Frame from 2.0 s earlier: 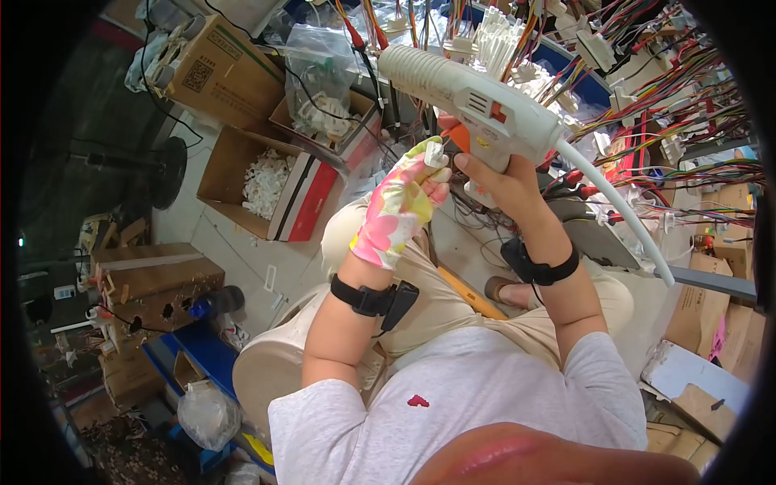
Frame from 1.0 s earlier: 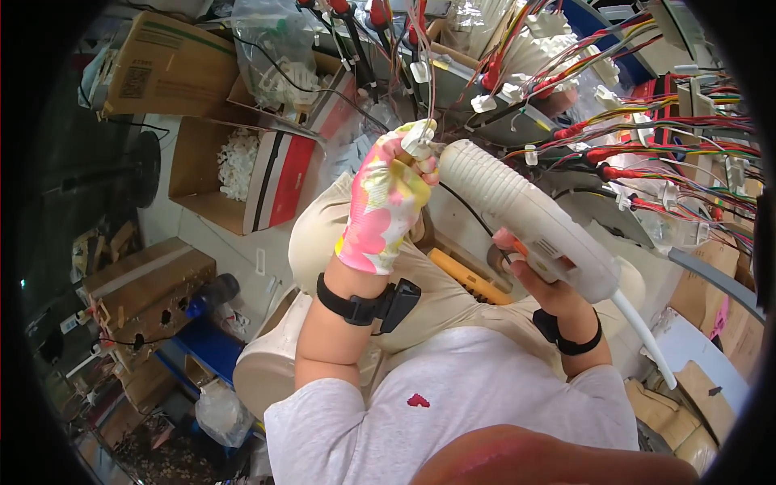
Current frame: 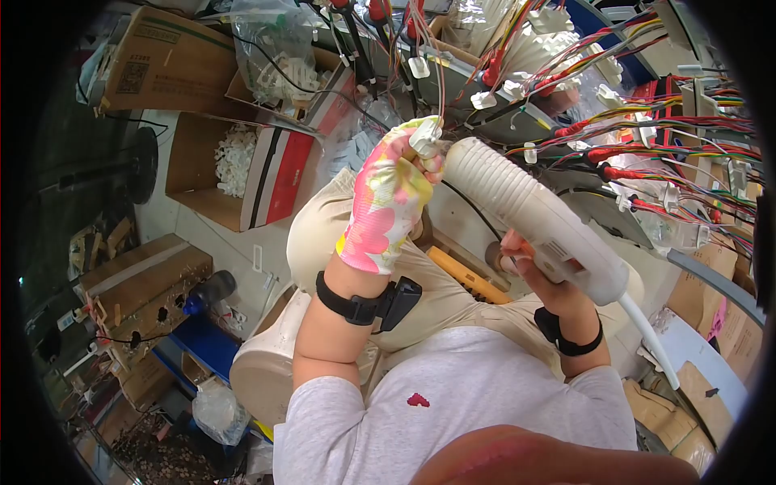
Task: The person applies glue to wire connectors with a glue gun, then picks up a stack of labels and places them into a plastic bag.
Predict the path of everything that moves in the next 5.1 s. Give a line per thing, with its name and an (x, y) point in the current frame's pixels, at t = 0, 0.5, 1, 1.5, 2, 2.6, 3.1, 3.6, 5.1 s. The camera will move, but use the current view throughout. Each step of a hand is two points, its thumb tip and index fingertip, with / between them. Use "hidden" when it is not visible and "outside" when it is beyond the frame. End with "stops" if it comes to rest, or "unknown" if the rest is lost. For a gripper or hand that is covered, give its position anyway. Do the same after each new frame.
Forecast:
white hot glue gun: (540, 221) (541, 221) (545, 220) (546, 215) (569, 214) (613, 229) (611, 220) (616, 213) (633, 155)
small white wire connector: (426, 136) (427, 136) (427, 137) (429, 135) (385, 96) (385, 50) (385, 50) (385, 50) hidden
left hand: (416, 148)/(432, 126) (417, 142)/(436, 129) (400, 137)/(432, 126) (410, 138)/(435, 122) (377, 103)/(384, 94) (268, 43)/(273, 36) outside outside outside
right hand: (525, 261)/(520, 237) (524, 260)/(521, 238) (529, 259)/(525, 235) (528, 256)/(525, 236) (544, 266)/(548, 233) (571, 282)/(580, 241) (573, 280)/(587, 223) (580, 271)/(593, 211) (579, 236)/(602, 158)

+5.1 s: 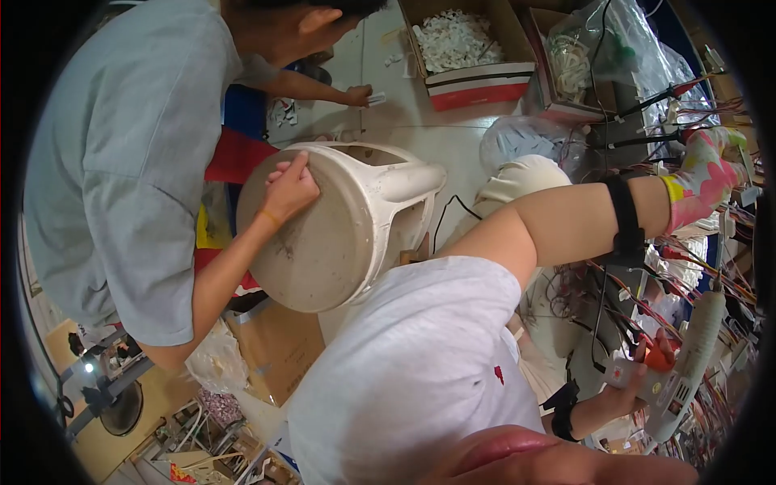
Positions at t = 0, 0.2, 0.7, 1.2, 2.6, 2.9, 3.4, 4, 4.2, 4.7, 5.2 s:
white hot glue gun: (687, 361) (689, 361) (701, 339) (710, 352) (720, 268) (720, 266) (725, 265) (723, 271) stops
wide white wire connector: hidden hidden hidden hidden (707, 126) (711, 130) (713, 135) (732, 150) stops
left hand: (738, 169)/(737, 138) (740, 176)/(739, 145) (734, 154)/(734, 131) (734, 150)/(739, 145) (675, 149)/(684, 129) (682, 157)/(688, 131) (689, 157)/(694, 136) (723, 161)/(727, 124) (725, 158)/(727, 126) (724, 161)/(726, 129) (721, 158)/(723, 122)
right hand: (646, 363)/(673, 348) (650, 360)/(674, 345) (662, 337)/(684, 324) (670, 345)/(692, 330) (688, 265)/(701, 245) (689, 265)/(704, 247) (695, 264)/(703, 248) (689, 267)/(703, 251) stops

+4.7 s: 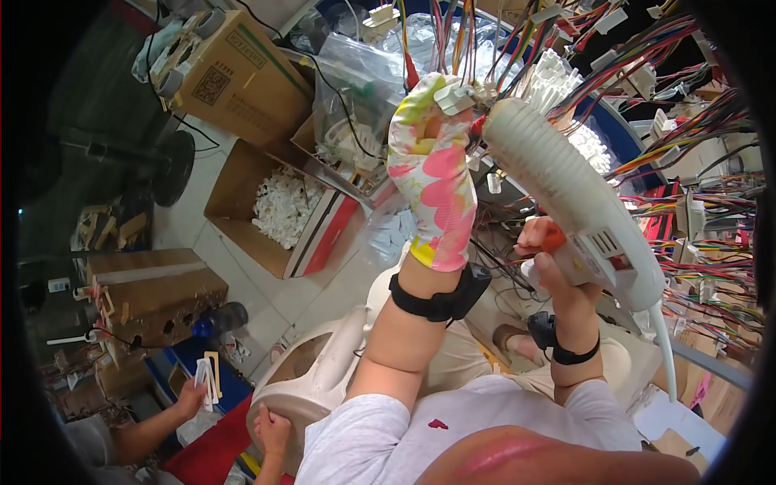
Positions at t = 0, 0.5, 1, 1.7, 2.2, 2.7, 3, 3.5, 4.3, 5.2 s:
white hot glue gun: (581, 200) (584, 198) (582, 198) (592, 198) (604, 190) (588, 180) (616, 175) (607, 197) (597, 217) (595, 216)
wide white wire connector: (453, 98) (454, 97) (454, 97) (463, 97) (481, 95) (453, 76) (473, 82) (481, 78) (469, 110) (468, 118)
left hand: (463, 125)/(434, 88) (458, 128)/(424, 89) (458, 121)/(428, 88) (468, 128)/(438, 88) (469, 132)/(449, 99) (428, 129)/(438, 111) (460, 103)/(447, 72) (463, 103)/(450, 80) (482, 130)/(483, 99) (440, 113)/(472, 94)
right hand: (537, 257)/(539, 223) (540, 255)/(542, 223) (537, 254)/(544, 223) (546, 254)/(551, 219) (560, 243)/(570, 201) (547, 241)/(553, 208) (572, 236)/(584, 199) (561, 256)/(575, 200) (560, 283)/(565, 224) (554, 271)/(557, 229)

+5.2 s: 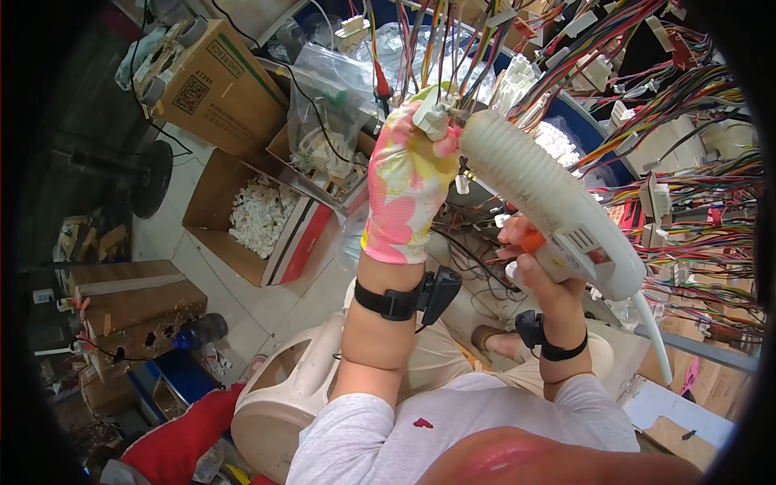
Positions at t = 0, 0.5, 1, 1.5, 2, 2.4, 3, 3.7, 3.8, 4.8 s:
white hot glue gun: (559, 202) (564, 200) (566, 199) (566, 196) (561, 206) (576, 201) (574, 201) (572, 207) stops
wide white wire connector: (432, 116) (436, 118) (437, 118) (436, 115) (434, 111) (438, 97) (442, 92) (448, 98) stops
left hand: (405, 113)/(436, 95) (416, 116)/(446, 102) (422, 122)/(447, 101) (414, 116)/(440, 97) (411, 113)/(432, 92) (420, 106)/(435, 78) (436, 112)/(427, 86) (442, 116)/(426, 84) (442, 116)/(427, 85) (436, 120)/(423, 90)
right hand: (521, 256)/(523, 218) (525, 255)/(526, 218) (526, 252)/(530, 215) (525, 249)/(532, 212) (524, 260)/(530, 216) (537, 258)/(541, 216) (537, 262)/(544, 202) (536, 267)/(540, 208) stops

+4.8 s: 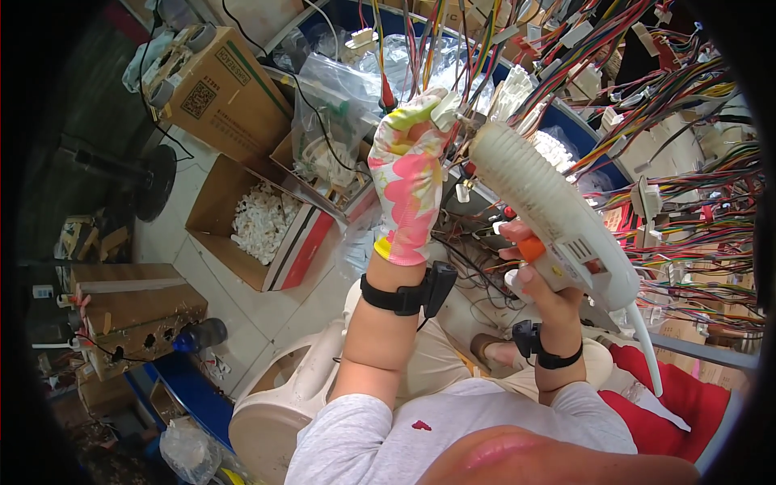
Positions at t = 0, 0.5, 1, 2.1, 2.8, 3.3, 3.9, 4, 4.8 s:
white hot glue gun: (559, 212) (565, 210) (576, 248) (566, 271) (582, 301) (554, 283) (528, 282) stops
wide white wire connector: (446, 110) (450, 111) (513, 145) stops
white flanged wire connector: hidden hidden hidden (363, 186) (479, 209) (448, 214) (449, 205) stops
left hand: (434, 131)/(422, 102) (440, 130)/(425, 97) (390, 118)/(394, 97) (356, 165)/(381, 165) (455, 223)/(467, 207) (462, 223)/(461, 198) (453, 224)/(455, 200) (455, 223)/(456, 197) (454, 225)/(458, 205)
right hand: (525, 269)/(531, 216) (527, 267)/(530, 220) (549, 294)/(552, 247) (541, 316)/(543, 273) (554, 343)/(561, 297) (529, 327)/(539, 283) (510, 319)/(513, 285) (508, 318)/(510, 287) (506, 315)/(503, 295)

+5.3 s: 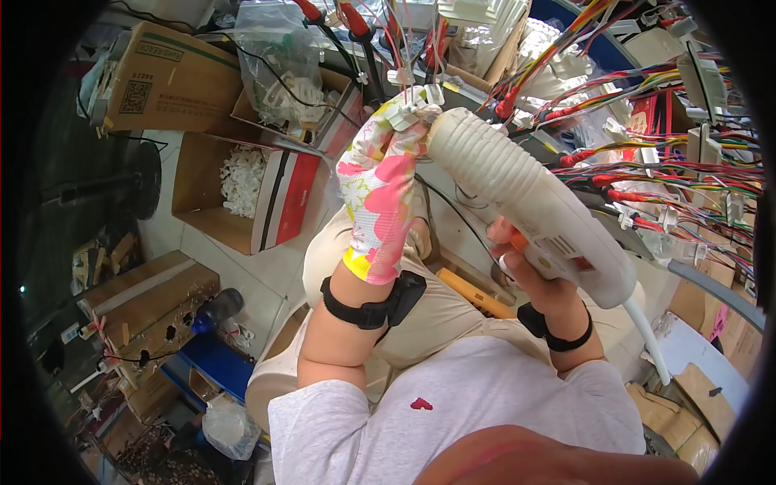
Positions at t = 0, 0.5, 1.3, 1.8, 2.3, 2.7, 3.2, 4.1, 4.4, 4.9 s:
white hot glue gun: (536, 204) (542, 198) (543, 196) (552, 188) (555, 188) (546, 183) (535, 177) stops
white flanged wire connector: (409, 110) (409, 111) (414, 110) (424, 100) (393, 91) (404, 101) (394, 114) (381, 125) stops
left hand: (411, 143)/(409, 113) (411, 142)/(411, 113) (423, 133)/(424, 107) (425, 120)/(437, 105) (385, 114)/(393, 92) (383, 116)/(399, 109) (375, 122)/(389, 132) (355, 122)/(377, 128) (351, 118)/(371, 130) (364, 118)/(376, 129)
right hand: (511, 252)/(508, 220) (512, 250)/(512, 217) (515, 245)/(516, 212) (520, 245)/(523, 202) (524, 247)/(526, 200) (521, 245)/(519, 202) (517, 236)/(515, 195) (508, 240)/(506, 202) stops

